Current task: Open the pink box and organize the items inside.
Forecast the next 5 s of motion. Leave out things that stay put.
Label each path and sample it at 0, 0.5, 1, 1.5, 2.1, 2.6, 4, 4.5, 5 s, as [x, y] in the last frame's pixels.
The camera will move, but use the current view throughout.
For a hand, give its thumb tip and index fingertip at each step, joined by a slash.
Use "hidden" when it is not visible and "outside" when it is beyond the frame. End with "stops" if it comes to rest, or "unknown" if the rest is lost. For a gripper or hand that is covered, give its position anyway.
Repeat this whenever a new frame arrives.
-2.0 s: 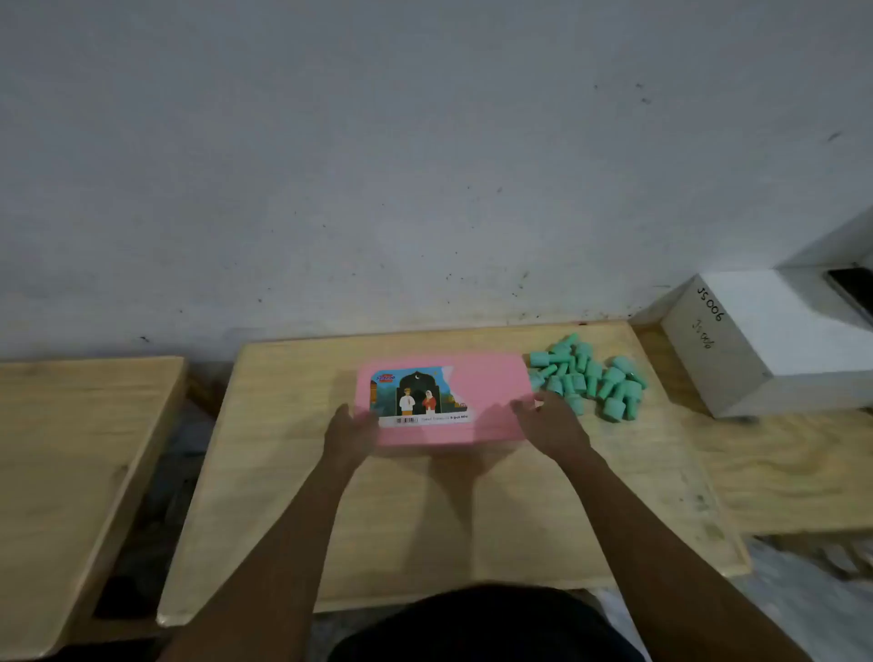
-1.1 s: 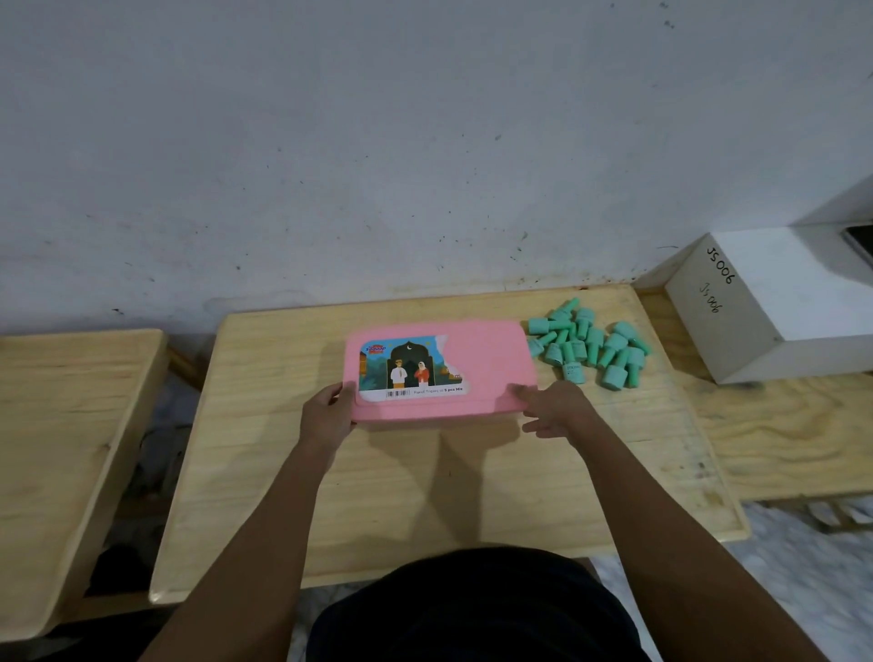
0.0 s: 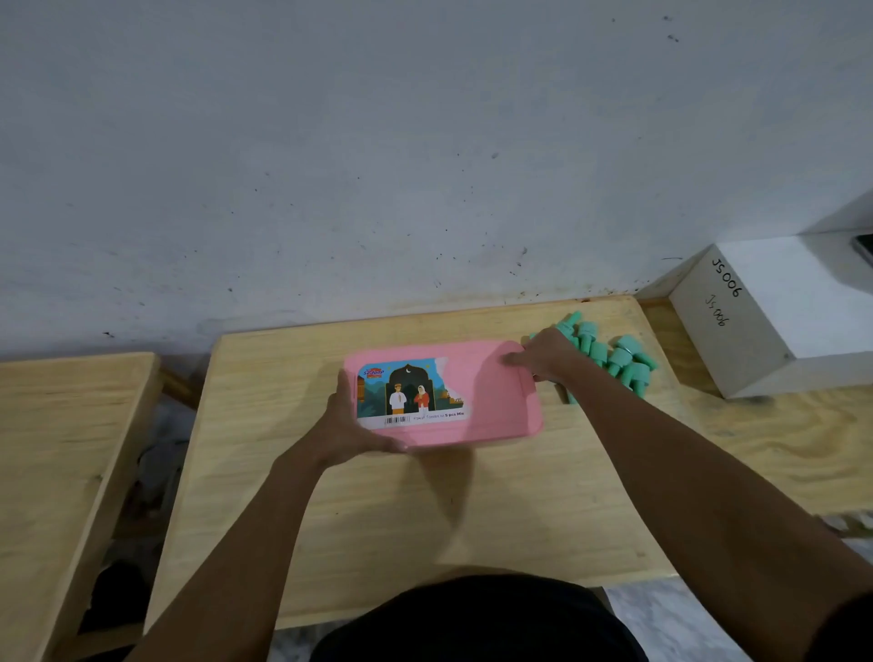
pink box lid: [442, 394] [443, 395] [442, 394] [443, 396] [442, 396] [445, 395] [432, 347] [412, 291] [287, 431]
clear plastic box: hidden hidden hidden hidden hidden hidden [460, 413] [439, 402] [439, 401]
left hand: [405, 451]/[371, 378] [402, 457]/[352, 369] [404, 455]/[340, 367] [404, 456]/[339, 366] [534, 443]/[515, 389] [539, 429]/[506, 395] [528, 322]/[526, 316] [375, 232]/[381, 214] [238, 336]/[253, 339]
right hand: [501, 361]/[522, 361] [499, 359]/[528, 359] [492, 360]/[516, 353] [493, 359]/[526, 355] [540, 423]/[526, 410] [541, 419]/[527, 414] [529, 419]/[532, 422] [529, 397]/[527, 378] [523, 395]/[526, 373]

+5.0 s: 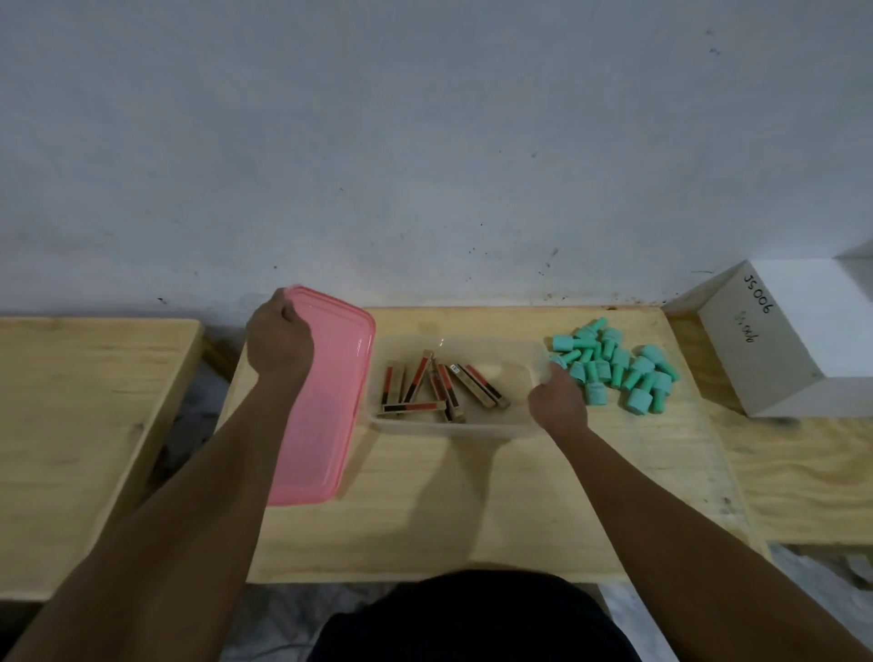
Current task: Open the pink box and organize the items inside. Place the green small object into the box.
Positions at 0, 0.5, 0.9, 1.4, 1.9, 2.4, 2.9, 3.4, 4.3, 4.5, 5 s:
pink box lid: [316, 396] [319, 437] [312, 423] stops
bunch of slim gold and red cartons: [436, 388] [436, 388] [436, 388] [428, 390] [410, 394] stops
small green bottle: [595, 388] [595, 388] [595, 388] [595, 388] [595, 388] [595, 388] [595, 388] [595, 388] hidden hidden [618, 389]
left hand: [283, 303]/[294, 309] [347, 400]/[335, 398] [343, 397]/[329, 385] [370, 364]/[373, 393] [372, 364]/[373, 394] [371, 364]/[378, 390] [371, 368]/[377, 394] [535, 353]/[537, 353] [604, 372]/[585, 389] [606, 374]/[601, 388] [626, 370]/[609, 388]
right hand: [541, 389]/[546, 369] [546, 385]/[552, 361] [545, 383]/[555, 359] [461, 383]/[467, 364] [427, 380]/[426, 368] [460, 412]/[461, 416] [477, 421]/[477, 423] [638, 394]/[631, 395] [642, 380]/[662, 386] [644, 383]/[658, 390] [646, 392]/[657, 399]

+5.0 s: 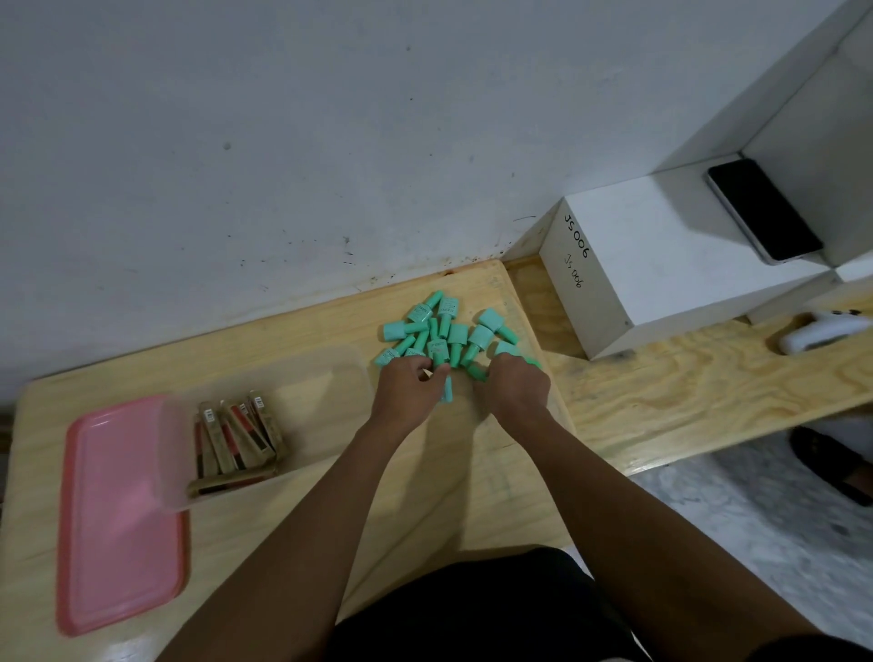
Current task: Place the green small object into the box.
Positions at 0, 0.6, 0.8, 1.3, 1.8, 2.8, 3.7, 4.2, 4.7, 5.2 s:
small green bottle: [443, 386] [344, 372] [292, 378] [285, 386] [302, 374] [323, 368] stops
small green bottle: [479, 371] [429, 365] [389, 369] [338, 364] [343, 367] [341, 369] [346, 362] stops
small green bottle: [509, 352] [509, 352] [509, 352] [509, 352] [509, 352] [509, 352] [509, 352] [509, 357] [506, 351] [495, 341]
left hand: [448, 364]/[436, 385] [337, 354]/[342, 365] [285, 363]/[292, 372] [279, 370]/[281, 382] [309, 371]/[309, 377] [327, 368]/[325, 366] [374, 370]/[368, 365] [421, 345]/[409, 338] [425, 338]/[417, 343] [429, 336]/[423, 341]
right hand: [482, 370]/[496, 373] [436, 360]/[431, 352] [396, 361]/[397, 348] [335, 363]/[333, 350] [345, 365]/[347, 352] [340, 353]/[349, 347] [503, 379]/[511, 364] [516, 370]/[519, 356] [525, 350]/[526, 346] [519, 334]/[516, 342]

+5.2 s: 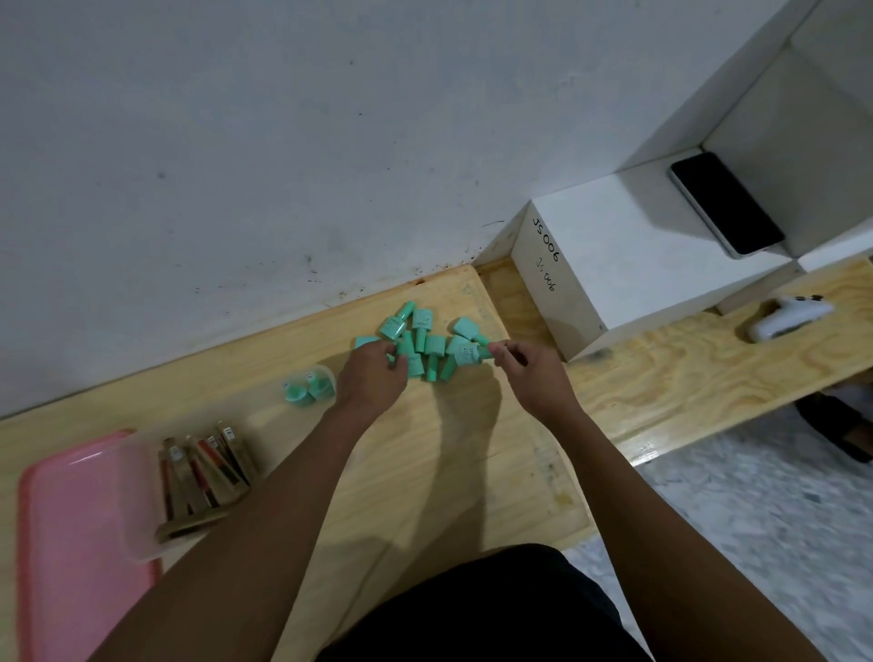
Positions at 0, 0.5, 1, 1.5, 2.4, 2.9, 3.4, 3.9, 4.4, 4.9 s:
small green bottle: [393, 358] [308, 393] [267, 422] [285, 407] [295, 401] stops
small green bottle: [471, 352] [390, 378] [323, 400] [315, 401] [320, 400] stops
small green bottle: [455, 351] [455, 351] [455, 351] [455, 351] [455, 351] [455, 351] [455, 351] [457, 351] [445, 344] [385, 359]
small green bottle: [469, 330] [469, 330] [469, 330] [469, 330] [469, 330] [469, 330] [469, 330] [476, 329] [497, 315] [448, 345]
left hand: [403, 352]/[397, 357] [301, 380]/[299, 380] [264, 412]/[255, 408] [290, 409]/[284, 403] [299, 406]/[292, 400] [292, 393]/[279, 395] [457, 380]/[444, 352] [455, 366]/[443, 355] [437, 347]/[429, 350] [370, 358]/[366, 373]
right hand: [495, 344]/[492, 352] [405, 365]/[404, 370] [312, 395]/[333, 394] [311, 392]/[331, 392] [312, 392]/[322, 379] [410, 369]/[415, 361] [491, 348]/[492, 330] [482, 339]/[486, 333] [509, 326]/[507, 323] [478, 336]/[471, 339]

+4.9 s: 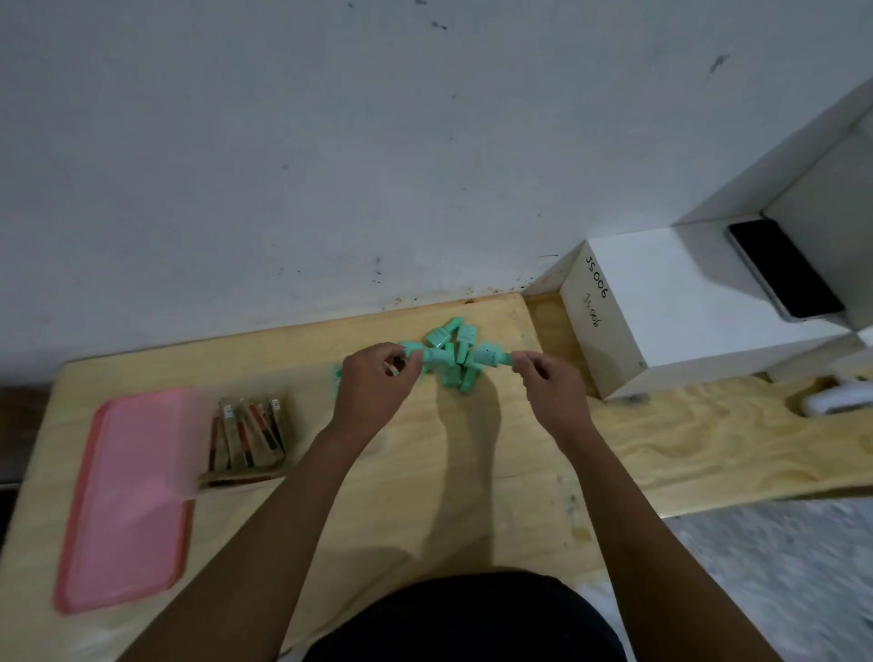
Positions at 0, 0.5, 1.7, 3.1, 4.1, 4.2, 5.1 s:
small green bottle: [431, 355] [321, 384] [335, 398] hidden [345, 398] stops
small green bottle: [490, 355] [396, 386] [358, 399] hidden [364, 396] stops
small green bottle: [452, 365] [452, 365] [452, 365] [452, 365] [455, 350] [457, 347] [325, 370]
small green bottle: [471, 377] [471, 377] [471, 377] [471, 377] [505, 355] [508, 355] [391, 397]
left hand: [418, 351]/[412, 366] [311, 375]/[305, 388] [341, 398]/[336, 398] [365, 381]/[362, 378] [460, 350]/[450, 353] [462, 348]/[454, 353] [328, 368]/[325, 363]
right hand: [519, 352]/[511, 355] [411, 372]/[413, 374] [363, 387]/[370, 387] [479, 386]/[484, 381] [516, 359]/[513, 359] [525, 354]/[516, 359] [407, 383]/[405, 385]

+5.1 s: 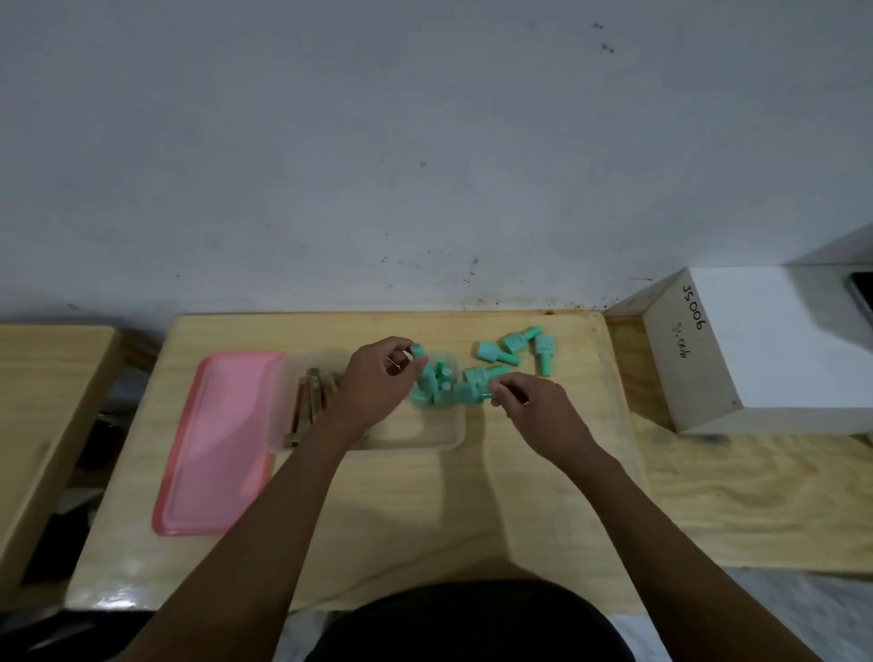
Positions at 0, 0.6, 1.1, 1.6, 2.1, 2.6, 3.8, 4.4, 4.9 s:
small green bottle: [417, 358] [410, 400] [421, 398] [423, 398] [422, 398] [423, 398] hidden hidden hidden
small green bottle: [473, 393] [435, 398] [432, 403] [434, 403] [435, 403] [439, 403] hidden hidden hidden
small green bottle: [482, 374] [482, 374] [482, 374] [482, 374] [482, 374] [482, 374] [498, 369] [487, 351] [409, 392]
small green bottle: [544, 351] [544, 351] [544, 351] [544, 351] [544, 351] [544, 351] [546, 353] [547, 353] [452, 407]
left hand: [422, 356]/[418, 351] [413, 395]/[409, 386] [424, 401]/[421, 391] [426, 400]/[418, 392] [424, 401]/[418, 391] [428, 404]/[418, 393] [505, 363]/[497, 356] [496, 334]/[489, 332] [410, 375]/[401, 377]
right hand: [493, 382]/[489, 384] [435, 393]/[450, 395] [440, 393]/[451, 398] [443, 392]/[452, 398] [446, 391]/[454, 398] [456, 391]/[459, 377] [554, 357]/[558, 356] [566, 348]/[560, 341] [458, 406]/[458, 393]

